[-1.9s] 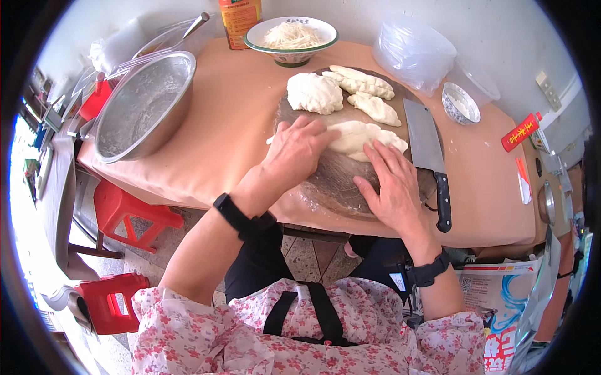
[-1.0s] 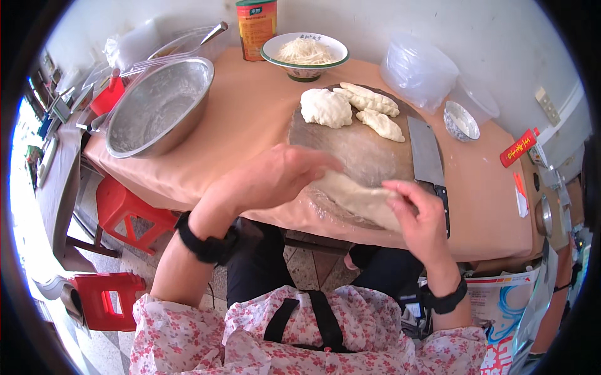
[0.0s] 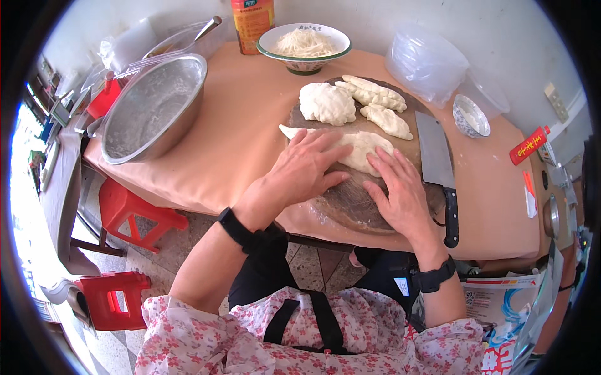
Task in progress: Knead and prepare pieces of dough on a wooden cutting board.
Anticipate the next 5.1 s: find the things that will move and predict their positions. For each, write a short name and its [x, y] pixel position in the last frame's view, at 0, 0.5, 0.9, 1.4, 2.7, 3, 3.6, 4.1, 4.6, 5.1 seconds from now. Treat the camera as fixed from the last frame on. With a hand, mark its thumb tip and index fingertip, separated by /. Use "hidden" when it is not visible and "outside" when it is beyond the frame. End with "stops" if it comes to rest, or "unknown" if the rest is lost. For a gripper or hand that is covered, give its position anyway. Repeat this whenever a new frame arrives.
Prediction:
long piece of white dough: [352, 148] [359, 176] [365, 141] [363, 199] [369, 163] [369, 160] [366, 160] [366, 160] [366, 163] [361, 157]
left hand: [342, 178]/[348, 147] [349, 216]/[354, 171] [360, 168]/[361, 135] [336, 210]/[356, 193] [361, 201]/[389, 190] [418, 288]/[450, 273] [467, 272]/[484, 252] [449, 261]/[464, 238] [338, 188]/[346, 159] [322, 159]/[345, 136]
right hand: [367, 186]/[373, 159] [369, 217]/[378, 185] [374, 173]/[384, 147] [379, 232]/[384, 206] [382, 206]/[403, 170] [384, 206]/[403, 170] [390, 206]/[404, 171] [392, 206]/[406, 171] [385, 207]/[401, 171] [386, 205]/[396, 172]

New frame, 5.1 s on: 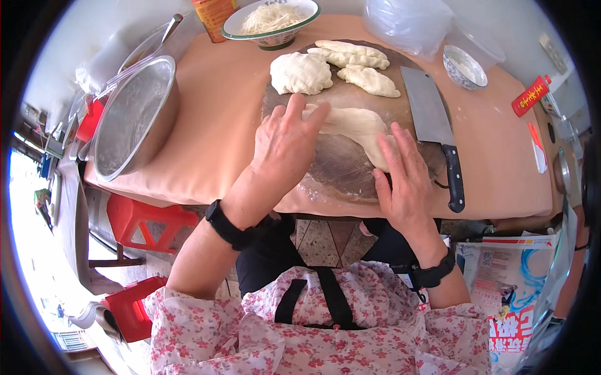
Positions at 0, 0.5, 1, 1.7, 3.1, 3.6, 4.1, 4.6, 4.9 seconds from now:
long piece of white dough: [346, 123] [359, 121] [361, 124] [365, 154] [373, 125] [380, 129] [360, 149] [357, 128] [357, 124]
left hand: [305, 131]/[325, 103] [342, 146]/[360, 108] [343, 141]/[351, 111] [359, 172]/[353, 131] [356, 138]/[363, 117] [364, 148]/[375, 124] [353, 143]/[357, 142] [344, 155]/[353, 124] [348, 144]/[357, 117]
right hand: [381, 170]/[385, 133] [380, 174]/[382, 145] [371, 172]/[383, 138] [379, 184]/[378, 163] [397, 188]/[399, 162] [393, 189]/[394, 164] [392, 195]/[394, 170] stops

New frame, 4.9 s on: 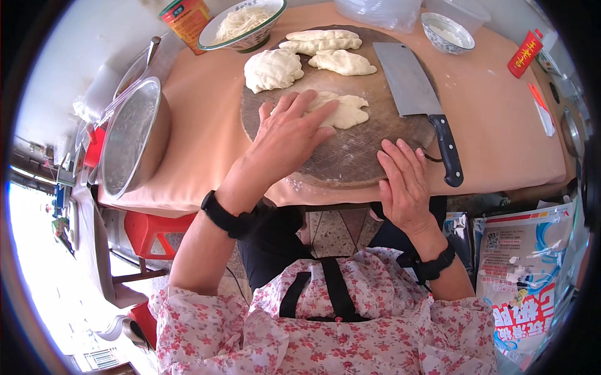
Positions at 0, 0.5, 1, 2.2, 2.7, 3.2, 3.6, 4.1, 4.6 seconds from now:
long piece of white dough: [334, 110] [359, 108] [323, 120] [352, 96] [348, 149] [337, 144] [332, 124] [342, 136] [343, 107]
left hand: [327, 132]/[333, 103] [356, 135]/[357, 106] [314, 149]/[317, 117] [353, 119]/[350, 92] [335, 182]/[348, 145] [334, 166]/[327, 137] [334, 109]/[325, 100] [346, 170]/[335, 117] [348, 115]/[331, 84]

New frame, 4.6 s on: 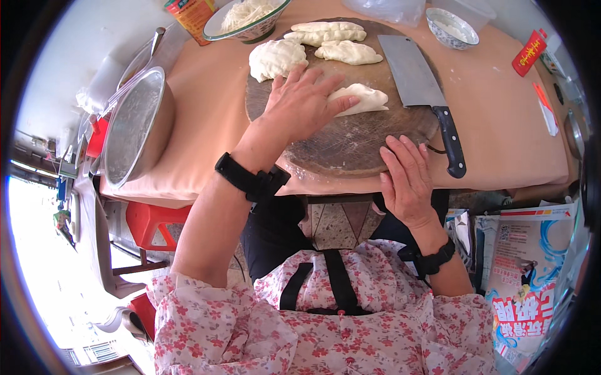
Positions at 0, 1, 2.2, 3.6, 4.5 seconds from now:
long piece of white dough: [349, 98] [348, 105] [345, 91] [353, 102] [339, 108]
left hand: [354, 106]/[337, 76] [358, 122]/[345, 77] [348, 115]/[352, 82] [350, 120]/[361, 92] [331, 106]/[333, 88]

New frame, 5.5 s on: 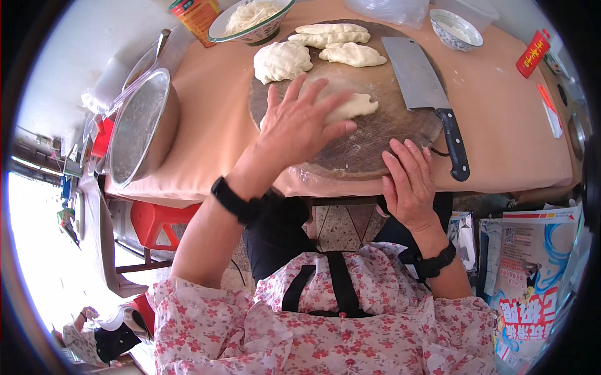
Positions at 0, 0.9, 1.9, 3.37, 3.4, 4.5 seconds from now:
long piece of white dough: [338, 107] [335, 95] [349, 126] [369, 121] [367, 121] [350, 128]
left hand: [351, 130]/[348, 92] [319, 126]/[326, 90] [357, 149]/[345, 105] [367, 146]/[354, 114] [367, 146]/[354, 114] [363, 146]/[347, 111]

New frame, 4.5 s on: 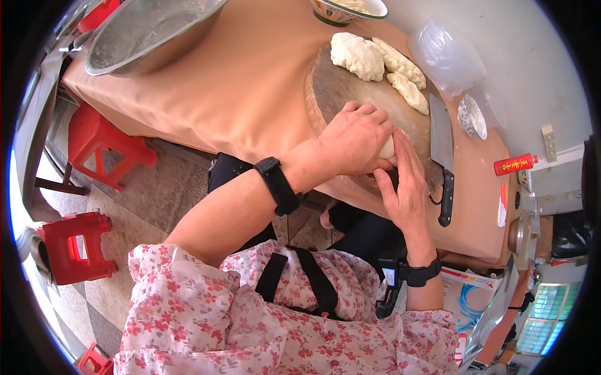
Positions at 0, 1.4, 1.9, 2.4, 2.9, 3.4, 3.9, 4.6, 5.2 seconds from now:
long piece of white dough: [383, 146] [381, 145] [394, 119] [389, 129] [394, 125] [396, 133] [372, 143] [388, 127] [381, 149]
left hand: [380, 165]/[383, 131] [378, 180]/[393, 135] [398, 132]/[388, 95] [382, 160]/[401, 125] [400, 146]/[402, 101] [385, 157]/[394, 118] [357, 218]/[402, 163] [379, 163]/[393, 111] [372, 188]/[400, 137]
right hand: [377, 169]/[398, 131] [395, 167]/[405, 144] [398, 159]/[417, 128] [403, 154]/[431, 127] [410, 158]/[437, 134] [403, 155]/[424, 129] [378, 184]/[407, 153] [383, 142]/[402, 114] [379, 169]/[399, 140]

